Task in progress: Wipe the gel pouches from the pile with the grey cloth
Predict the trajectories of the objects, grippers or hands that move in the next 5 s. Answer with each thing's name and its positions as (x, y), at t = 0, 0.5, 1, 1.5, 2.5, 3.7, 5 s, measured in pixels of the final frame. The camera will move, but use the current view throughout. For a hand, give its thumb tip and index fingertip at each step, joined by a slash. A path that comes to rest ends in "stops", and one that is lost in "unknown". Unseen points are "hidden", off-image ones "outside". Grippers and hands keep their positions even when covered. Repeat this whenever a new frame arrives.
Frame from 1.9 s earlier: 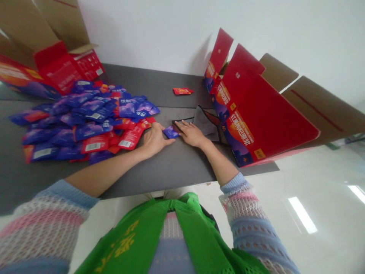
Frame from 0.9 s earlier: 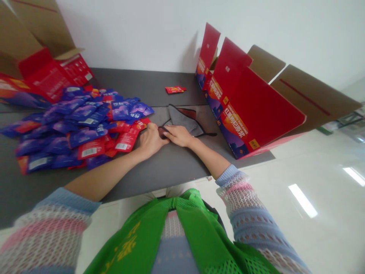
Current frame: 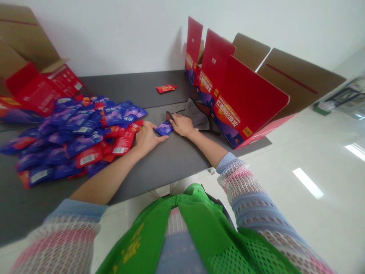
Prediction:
blue-purple gel pouch: (165, 129) (163, 132) (162, 134) (167, 130) (168, 128) (169, 127) (159, 136)
grey cloth with black trim: (193, 116) (184, 119) (182, 120) (194, 116) (194, 113) (196, 114) (184, 119)
left hand: (166, 137)/(154, 127) (168, 136)/(152, 125) (167, 138)/(153, 125) (167, 137)/(154, 128) (166, 137)/(152, 127) (165, 136)/(159, 128) (157, 131)/(159, 133)
right hand: (170, 120)/(169, 116) (165, 126)/(167, 130) (164, 130)/(165, 130) (173, 119)/(176, 120) (176, 114)/(181, 120) (178, 111)/(181, 118) (161, 138)/(154, 128)

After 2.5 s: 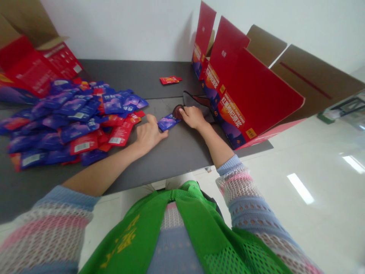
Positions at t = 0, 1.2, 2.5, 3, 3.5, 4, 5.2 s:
blue-purple gel pouch: (168, 122) (170, 121) (158, 130) (163, 124) (162, 124) (162, 124) hidden
grey cloth with black trim: (197, 109) (199, 110) (186, 114) (198, 109) (176, 113) (195, 110) (194, 114)
left hand: (166, 131)/(152, 120) (164, 129)/(159, 121) (157, 123)/(159, 126) (152, 126)/(156, 126) stops
right hand: (178, 108)/(183, 115) (180, 105)/(183, 113) (161, 131)/(154, 121) (176, 116)/(174, 110) (158, 133)/(150, 123) (173, 117)/(172, 109) (169, 122)/(165, 114)

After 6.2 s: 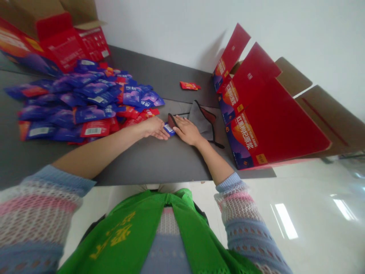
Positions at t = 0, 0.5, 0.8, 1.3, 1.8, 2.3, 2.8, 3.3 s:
grey cloth with black trim: (197, 123) (209, 124) (206, 124) (192, 123) (205, 119) (193, 120) (193, 120) (200, 121)
right hand: (173, 128)/(170, 118) (184, 121)/(185, 116) (183, 121)/(183, 117) (172, 133)/(166, 126) (186, 124)/(188, 128) (177, 128)/(172, 121) (169, 136)/(165, 124) (181, 122)/(179, 113)

